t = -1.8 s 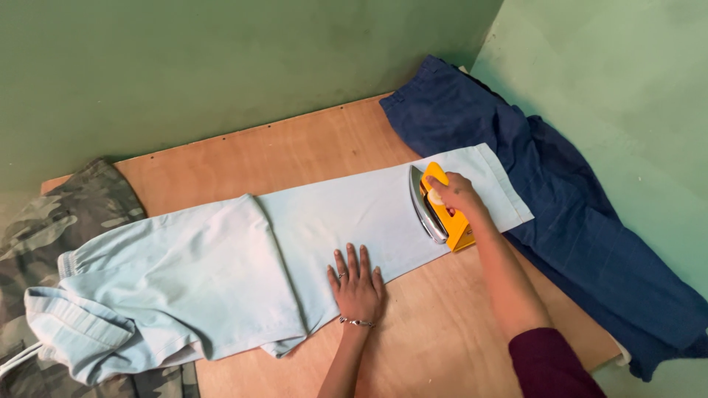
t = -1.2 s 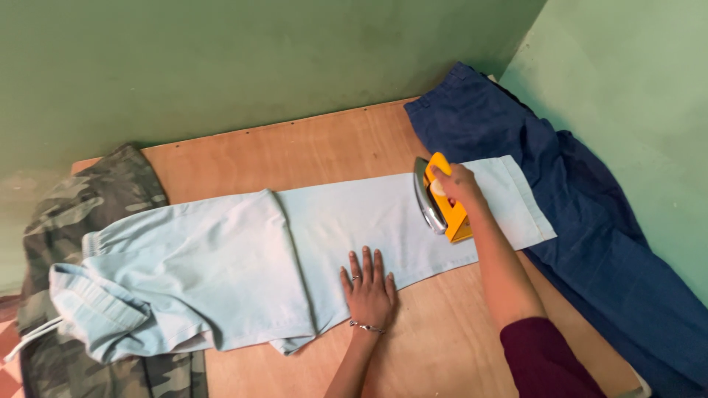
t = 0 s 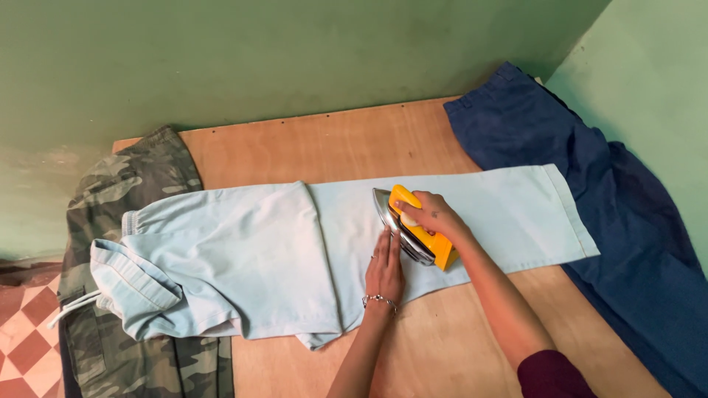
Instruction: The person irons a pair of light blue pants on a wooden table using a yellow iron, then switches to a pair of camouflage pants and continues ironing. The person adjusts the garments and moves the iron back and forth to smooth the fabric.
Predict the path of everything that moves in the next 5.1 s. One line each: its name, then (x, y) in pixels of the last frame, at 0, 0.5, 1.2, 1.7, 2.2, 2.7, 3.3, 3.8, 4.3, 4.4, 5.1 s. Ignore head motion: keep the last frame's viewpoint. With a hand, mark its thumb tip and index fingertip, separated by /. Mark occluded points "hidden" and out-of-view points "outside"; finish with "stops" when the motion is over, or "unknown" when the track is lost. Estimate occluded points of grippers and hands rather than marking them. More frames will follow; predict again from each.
yellow iron: (414, 228) (408, 222) (396, 230) (386, 208) (369, 219) (375, 234) (399, 246) (424, 227) (448, 288) (430, 292) (384, 273)
light blue pants: (332, 249) (332, 249) (332, 249) (332, 249) (332, 249) (332, 249) (332, 249) (332, 249) (332, 249) (332, 249) (328, 233)
left hand: (389, 260)/(395, 231) (381, 262)/(394, 235) (372, 264)/(379, 236) (367, 264)/(358, 232) (369, 272)/(371, 240) (369, 266)/(367, 237) (365, 261)/(369, 232) (384, 253)/(369, 231) (375, 282)/(352, 258) (363, 279)/(347, 255) (306, 246)/(299, 237)
right hand: (396, 203)/(413, 209) (386, 197)/(403, 200) (373, 211)/(388, 217) (362, 182)/(375, 191) (344, 196)/(358, 204) (348, 212)/(369, 217) (376, 229)/(393, 232) (405, 204)/(421, 213) (430, 284)/(433, 282) (405, 290)/(412, 282) (357, 260)/(378, 264)

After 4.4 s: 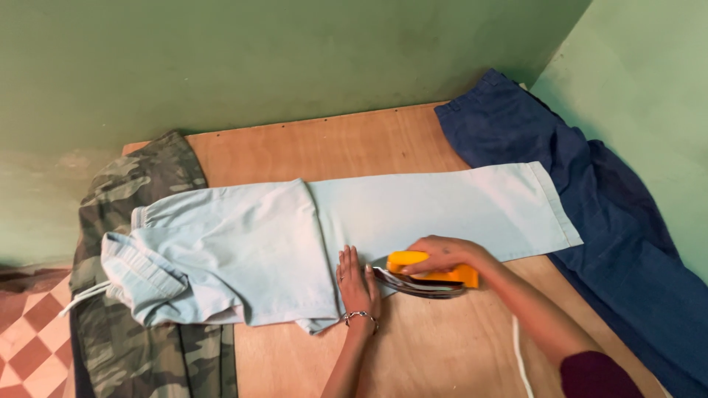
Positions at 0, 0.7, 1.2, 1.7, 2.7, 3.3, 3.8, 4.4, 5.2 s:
yellow iron: (428, 275) (386, 259) (347, 261) (315, 244) (282, 224) (261, 224) (254, 223) (246, 228) (262, 262)
light blue pants: (330, 238) (330, 229) (312, 242) (294, 264) (312, 253) (297, 252) (296, 250) (283, 252) (305, 257)
left hand: (366, 266)/(352, 245) (312, 239)/(305, 231) (208, 310)/(208, 296) (276, 275)/(259, 256) (300, 263)/(275, 251) (229, 267)/(182, 285) (152, 302)/(150, 298) (125, 349)/(119, 334) (138, 339)/(129, 331)
right hand: (405, 273)/(411, 268) (361, 247)/(380, 251) (321, 241)/(344, 248) (285, 228)/(306, 225) (252, 214)/(274, 215) (227, 219)/(249, 219) (223, 215)/(245, 216) (213, 221)/(236, 222) (219, 259)/(243, 263)

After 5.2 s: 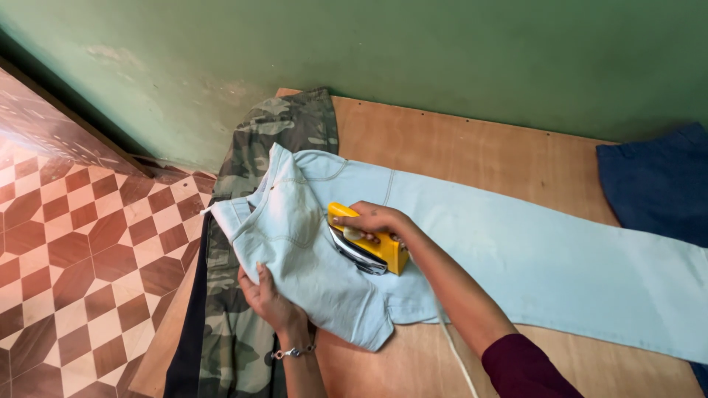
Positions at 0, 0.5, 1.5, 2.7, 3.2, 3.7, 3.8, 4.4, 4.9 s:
yellow iron: (367, 240) (392, 255) (472, 329) (494, 261) (501, 270) (452, 238) (449, 234) (536, 260) (573, 287)
light blue pants: (420, 254) (439, 247) (450, 250) (444, 249) stops
left hand: (258, 266)/(251, 255) (307, 231)/(286, 221) (432, 268)/(429, 260) (457, 312)/(456, 284) (518, 250)/(490, 228) (463, 214)/(438, 192) (457, 210)/(434, 191) (556, 240)/(545, 216) (607, 272)/(599, 246)
right hand: (333, 221)/(349, 234) (359, 236)/(377, 247) (441, 299)/(456, 312) (487, 222)/(488, 243) (525, 258)/(524, 254) (509, 272)/(528, 250) (510, 273)/(526, 250) (602, 283)/(628, 270) (612, 284)/(633, 269)

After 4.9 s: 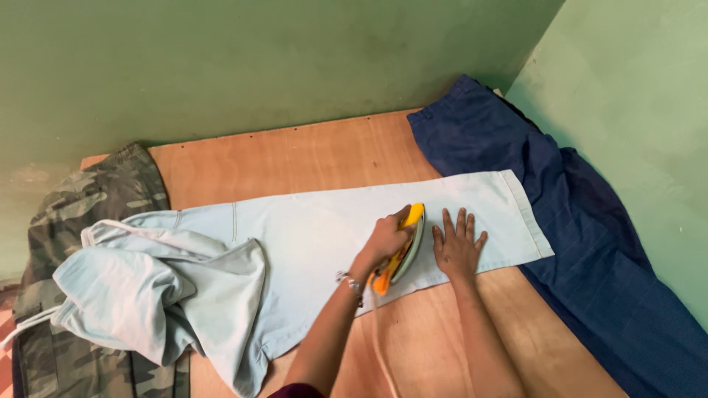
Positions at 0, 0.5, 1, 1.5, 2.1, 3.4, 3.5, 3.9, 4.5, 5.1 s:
yellow iron: (397, 249) (375, 259) (393, 262) (323, 285) (190, 350) outside stops
light blue pants: (304, 260) (304, 260) (304, 260) (304, 260) (304, 260) (307, 264) (307, 265) (290, 270) (300, 264) (303, 267)
left hand: (414, 226)/(407, 204) (388, 246)/(396, 223) (406, 249)/(416, 230) (334, 265)/(321, 240) (159, 354)/(140, 333) (113, 376)/(94, 368) (196, 346)/(185, 333) (316, 342)/(276, 313) (303, 352)/(290, 323) (281, 352)/(285, 346)
right hand: (435, 229)/(447, 209) (437, 232)/(449, 210) (444, 224)/(452, 208) (360, 253)/(376, 230) (285, 273)/(292, 255) (411, 286)/(424, 268) (406, 285)/(423, 261) (437, 226)/(435, 219) (496, 237)/(476, 230) (527, 250)/(553, 243)

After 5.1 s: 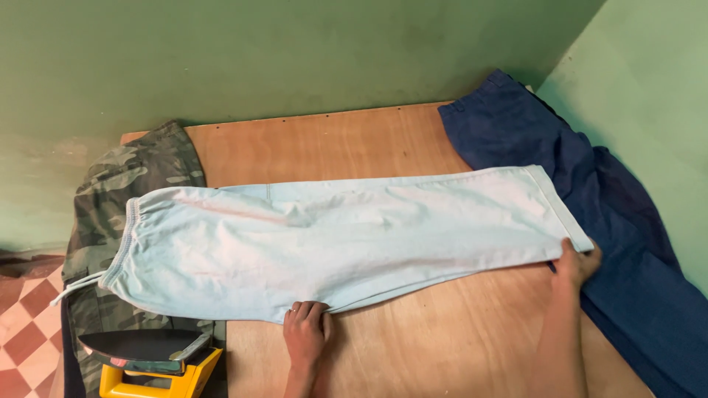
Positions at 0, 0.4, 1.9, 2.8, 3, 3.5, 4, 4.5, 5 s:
yellow iron: (155, 365) (155, 365) (155, 365) (155, 365) (155, 365) (170, 345) (241, 312) (292, 356) (367, 264)
light blue pants: (337, 241) (339, 245) (351, 207) (357, 230) (358, 228) (342, 230) (354, 225) (351, 230) (341, 231)
left hand: (322, 310)/(325, 305) (260, 230)/(259, 214) (121, 177)/(132, 178) (134, 387)/outside (139, 377)/(128, 391) (155, 341)/(145, 339) (242, 296)/(232, 297) (299, 348)/(286, 329) (397, 245)/(377, 246)
right hand: (560, 234)/(587, 228) (502, 203)/(497, 184) (570, 147)/(571, 142) (563, 231)/(577, 231) (555, 214)/(573, 209) (548, 193)/(554, 189) (407, 204)/(433, 192) (267, 238)/(254, 218) (475, 212)/(482, 200)

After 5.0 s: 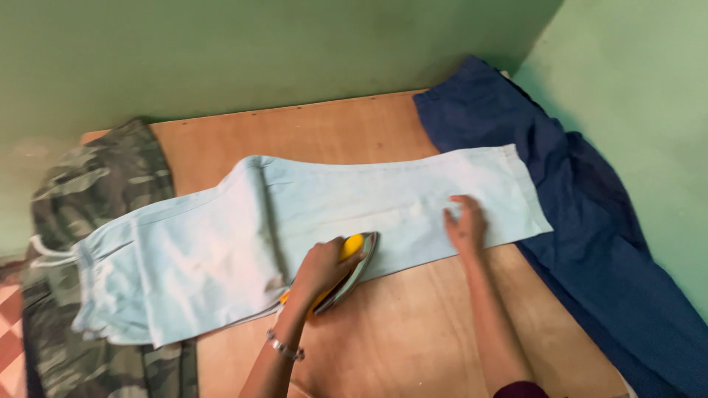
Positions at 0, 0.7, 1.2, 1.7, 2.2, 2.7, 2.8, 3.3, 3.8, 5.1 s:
yellow iron: (335, 273) (429, 213) (476, 195) (494, 190) (510, 215) (485, 233) (473, 234) (433, 231) (434, 210) (373, 254)
left hand: (365, 253)/(345, 254) (460, 204)/(444, 198) (504, 181)/(486, 177) (529, 174)/(510, 171) (555, 212)/(534, 203) (529, 231)/(508, 225) (519, 235)/(499, 228) (462, 206)/(442, 205) (459, 185)/(443, 186) (346, 241)/(342, 234)
right hand: (447, 212)/(453, 200) (527, 209)/(545, 206) (540, 211)/(555, 212) (555, 218)/(564, 215) (567, 218)/(577, 214) (561, 218)/(578, 213) (562, 217)/(578, 213) (485, 205)/(487, 180) (480, 199)/(490, 175) (401, 228)/(421, 215)

